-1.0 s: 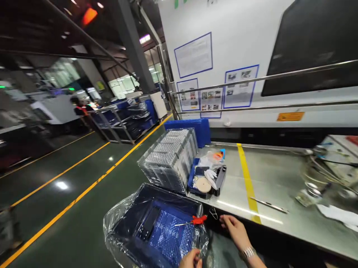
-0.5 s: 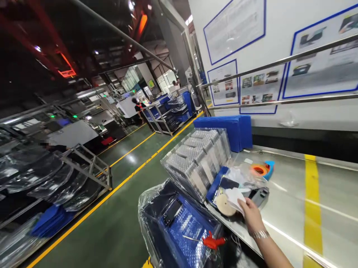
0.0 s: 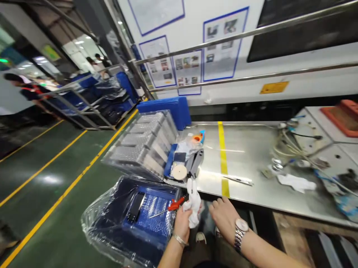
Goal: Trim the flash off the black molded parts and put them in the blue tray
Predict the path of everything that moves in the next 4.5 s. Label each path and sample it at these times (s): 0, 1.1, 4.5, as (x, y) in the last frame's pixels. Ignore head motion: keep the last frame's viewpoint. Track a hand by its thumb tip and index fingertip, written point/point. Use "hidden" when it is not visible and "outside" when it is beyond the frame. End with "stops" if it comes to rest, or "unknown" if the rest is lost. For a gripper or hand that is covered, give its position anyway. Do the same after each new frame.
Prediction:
white work glove: (193, 203) (206, 227) hidden
left hand: (196, 209)/(196, 201) (199, 221)/(208, 214) unknown
right hand: (210, 211)/(209, 216) (223, 212)/(219, 209) unknown

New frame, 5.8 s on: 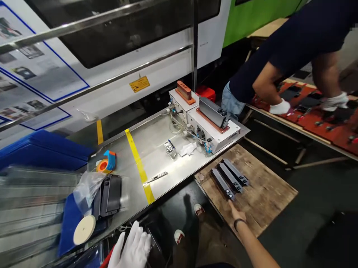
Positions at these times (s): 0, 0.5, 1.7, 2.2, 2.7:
black molded plastic part: (223, 183) (214, 198) (102, 264) outside outside
slim metal trimming knife: (155, 179) (155, 179) (113, 239) outside hidden
left hand: (130, 239)/(135, 224) (184, 223)/(183, 217) outside/(90, 246) outside/(84, 254) outside
right hand: (228, 199)/(231, 202) (219, 199)/(226, 199) (121, 238)/(112, 239) (103, 266)/(107, 261) unknown

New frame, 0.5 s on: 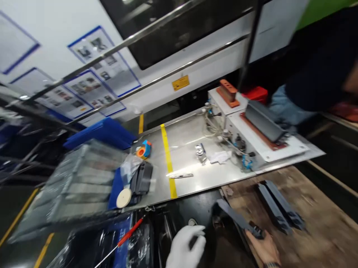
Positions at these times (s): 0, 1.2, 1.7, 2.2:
black molded plastic part: (239, 218) (131, 236) (124, 242) (122, 264)
slim metal trimming knife: (180, 176) (143, 224) (136, 250) hidden
left hand: (201, 235)/(202, 227) (115, 232)/(125, 217) (99, 238)/(121, 222) (92, 255)/(116, 234)
right hand: (246, 223)/(256, 227) (148, 227)/(141, 225) (133, 248)/(136, 243) unknown

